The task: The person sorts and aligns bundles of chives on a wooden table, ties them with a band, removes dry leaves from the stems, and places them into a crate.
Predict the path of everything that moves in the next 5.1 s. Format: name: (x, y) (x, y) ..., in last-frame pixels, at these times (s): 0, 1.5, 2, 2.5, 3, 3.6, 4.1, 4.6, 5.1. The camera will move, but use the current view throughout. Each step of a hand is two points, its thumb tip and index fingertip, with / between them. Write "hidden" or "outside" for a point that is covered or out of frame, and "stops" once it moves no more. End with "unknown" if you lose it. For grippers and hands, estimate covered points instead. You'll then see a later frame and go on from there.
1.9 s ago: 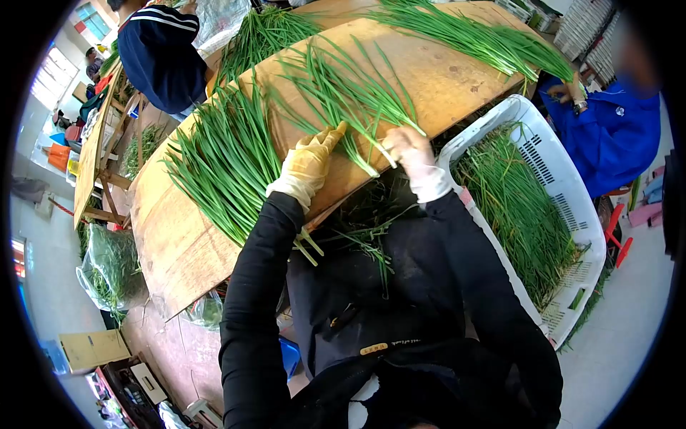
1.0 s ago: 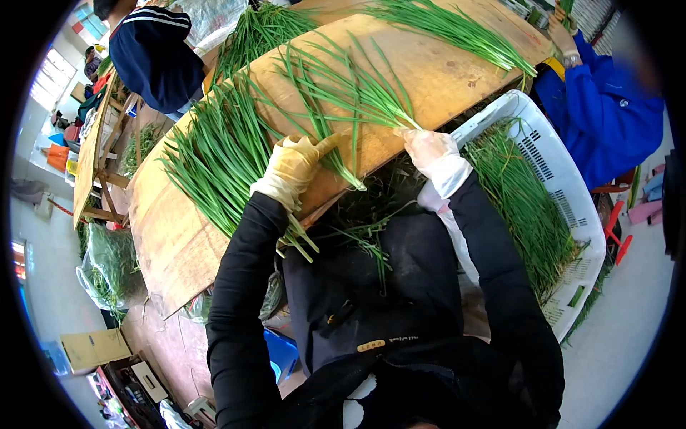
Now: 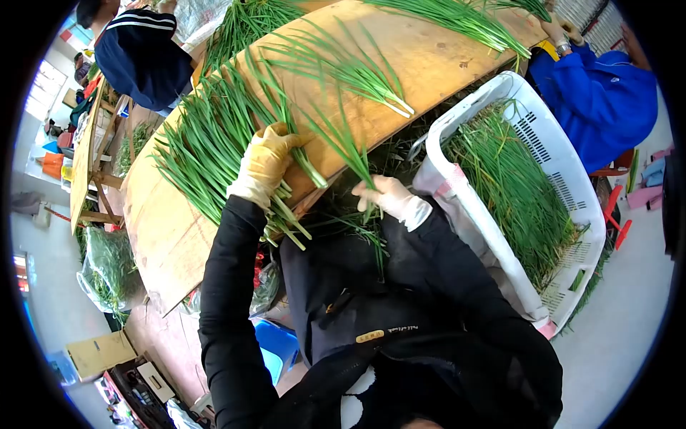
small fan of chives: (373, 82) (366, 71) (369, 73) (334, 107) (335, 95) stops
thin bunch of chives: (284, 116) (276, 90) (270, 91) stops
left hand: (287, 153)/(305, 139) (304, 164)/(299, 132) (301, 165)/(288, 134) (306, 160)/(300, 118) (284, 172)/(257, 136) (278, 181)/(252, 144) (268, 177)/(242, 146) (196, 183)/(193, 174) (300, 203)/(300, 181)
right hand: (360, 194)/(356, 192) (400, 105)/(408, 98) (398, 101)/(412, 90) (345, 141)/(345, 135) (313, 102)/(313, 98) (218, 96)/(220, 91) (217, 99)/(211, 104) (372, 127)/(370, 119) (275, 134)/(279, 136)

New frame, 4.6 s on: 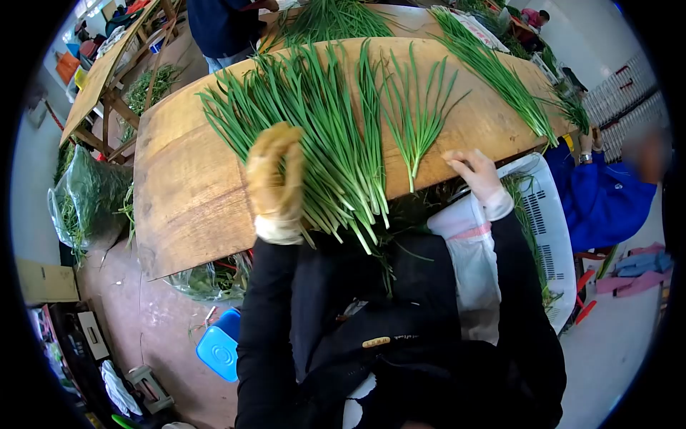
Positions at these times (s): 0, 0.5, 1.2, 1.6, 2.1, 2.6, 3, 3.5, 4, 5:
large bunch of trimmed chives: (305, 134) (305, 134) (305, 134) (305, 134) (305, 134) (305, 134) (305, 134) (305, 134) (305, 134) (321, 126)
thin bunch of chives: (371, 123) (371, 123) (360, 146) (385, 132) (379, 132) (352, 135) (357, 122) (340, 120) (343, 93) hidden
left hand: (299, 147)/(301, 137) (386, 209)/(397, 189) (359, 194)/(365, 184) (382, 173)/(370, 156) (408, 181)/(403, 170) (394, 168)/(384, 163) (415, 162)/(416, 169) (402, 149)/(407, 154) (380, 164)/(363, 119) (338, 158)/(307, 142)
right hand: (454, 166)/(452, 158) (399, 139)/(395, 141) (376, 208)/(385, 196) (434, 187)/(416, 194) (406, 202)/(400, 208) (428, 289)/(424, 290) (413, 202)/(403, 201) (450, 199)/(437, 205) (406, 256)/(413, 236) (358, 154)/(377, 136)

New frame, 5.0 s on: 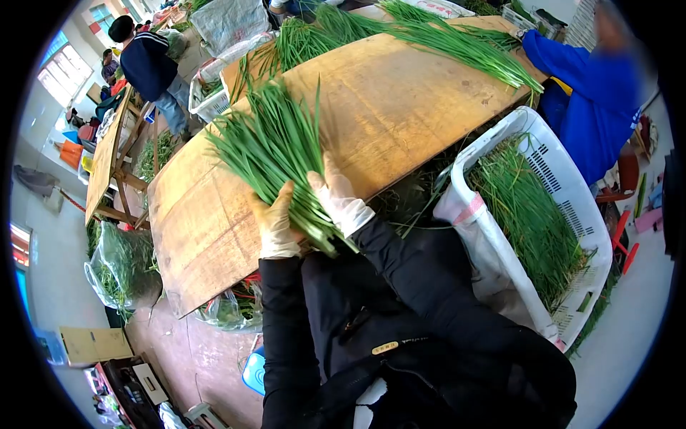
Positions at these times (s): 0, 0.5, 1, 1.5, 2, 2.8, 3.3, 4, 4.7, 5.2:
large bunch of trimmed chives: (281, 159) (257, 174) (415, 207) (248, 33) (304, 101) (301, 142) stops
red tie band: hidden hidden hidden hidden hidden hidden hidden hidden (343, 276) (311, 290)
left hand: (289, 185)/(266, 178) (279, 181)/(275, 179) (396, 243)/(396, 194) (286, 90)/(266, 47) (314, 161)/(294, 136) (308, 183)/(269, 170) (293, 309)/(293, 293) (241, 286)/(235, 276) (254, 301)/(253, 294) (291, 334)/(296, 321)
right hand: (311, 175)/(329, 152) (287, 182)/(275, 187) (378, 251)/(372, 234) (270, 139)/(287, 32) (305, 167)/(302, 140) (330, 156)/(350, 126) (298, 223)/(289, 190) (281, 287)/(288, 280) (375, 289)/(380, 297) (317, 363)/(310, 355)

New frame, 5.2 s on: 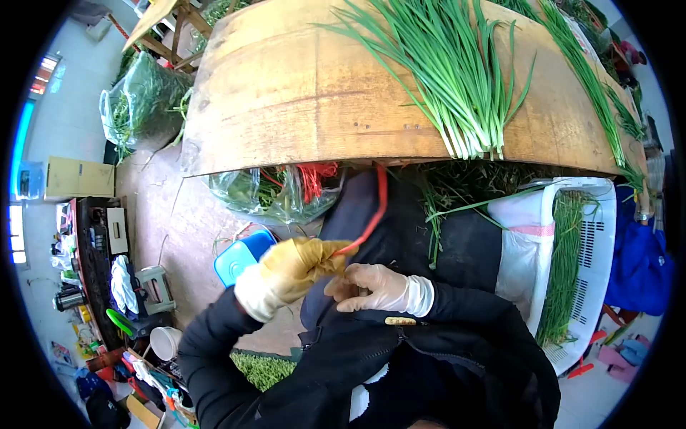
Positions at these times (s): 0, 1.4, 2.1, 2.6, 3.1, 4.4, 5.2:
large bunch of trimmed chives: (450, 75) (450, 75) (450, 75) (450, 75) (450, 75) (453, 70) outside
red tie band: (377, 218) (297, 66) stops
left hand: (336, 261)/(347, 248) (459, 92)/(404, 39) (456, 98)/(486, 72) (455, 104)/(479, 80) (440, 97)/(440, 50) (470, 56)/(471, 56) (474, 29)/outside
right hand: (342, 307)/(336, 292) (494, 108)/(505, 63) (485, 115)/(483, 99) (577, 146)/(558, 119) (505, 136)/(508, 137) (460, 78)/(460, 50) (431, 48)/(427, 2)

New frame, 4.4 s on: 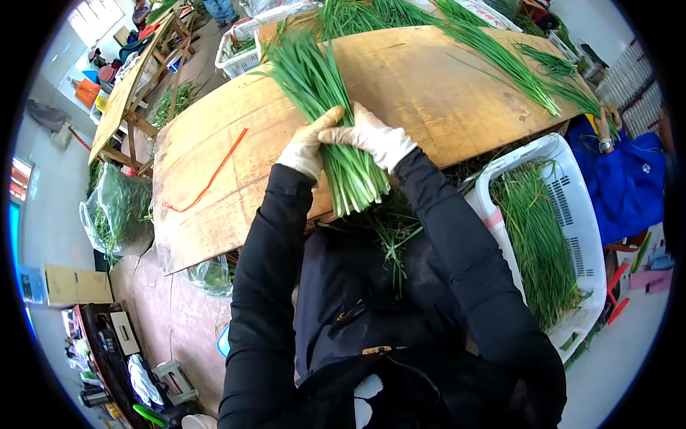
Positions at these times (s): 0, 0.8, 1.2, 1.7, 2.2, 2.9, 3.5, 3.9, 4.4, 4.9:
large bunch of trimmed chives: (334, 123) (269, 81) (170, 182) (176, 196) (197, 172) stops
red tie band: (213, 177) (213, 177) (213, 177) (213, 177) (208, 177) (224, 203) (233, 197) (242, 195) stops
left hand: (335, 108)/(341, 105) (288, 107)/(280, 80) (162, 174)/(168, 164) (167, 198)/(165, 187) (165, 229)/(159, 213) (165, 225)/(166, 222) (194, 220)/(177, 187) (209, 221)/(198, 188) (291, 222)/(300, 175) (522, 234)/(535, 223)
right hand: (323, 137)/(330, 105) (266, 140)/(264, 94) (168, 197)/(180, 190) (175, 209)/(201, 197) (231, 152)/(231, 140) (237, 201)/(238, 194) (238, 200)/(239, 192) (292, 219)/(273, 200) (404, 218)/(408, 202) (527, 280)/(525, 271)

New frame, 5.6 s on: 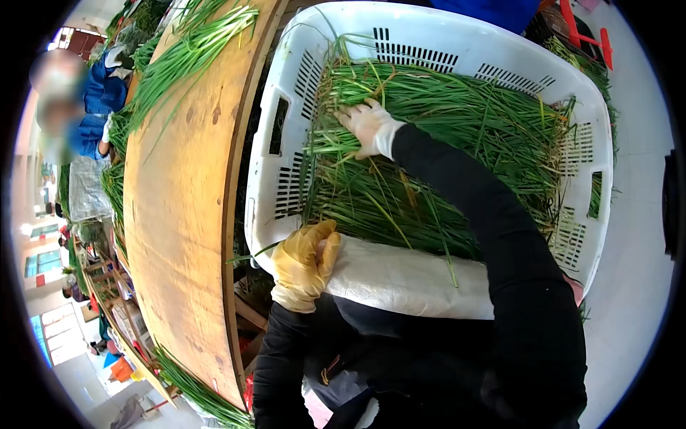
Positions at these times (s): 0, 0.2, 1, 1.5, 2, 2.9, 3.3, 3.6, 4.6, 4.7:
bunch of untrimmed chives with yellow leaves: (413, 120) (403, 134) (444, 90) (511, 97) (456, 92) (148, 360) (137, 346) (115, 390) (135, 402) (133, 403)
left hand: (334, 235)/(329, 228) (333, 236)/(332, 227) (332, 239)/(330, 232) (446, 249)/(471, 249) (209, 238)/(233, 165) (157, 368)/(158, 353) (177, 365)/(168, 344) (147, 366)/(126, 352) (111, 385)/(91, 370) (115, 396)/(93, 376)
right hand: (359, 160)/(338, 105) (365, 183)/(355, 130) (410, 93)/(407, 72) (525, 74)/(519, 59) (387, 203)/(353, 95) (222, 378)/(218, 388) (172, 367)/(145, 333) (108, 418)/(96, 400) unknown

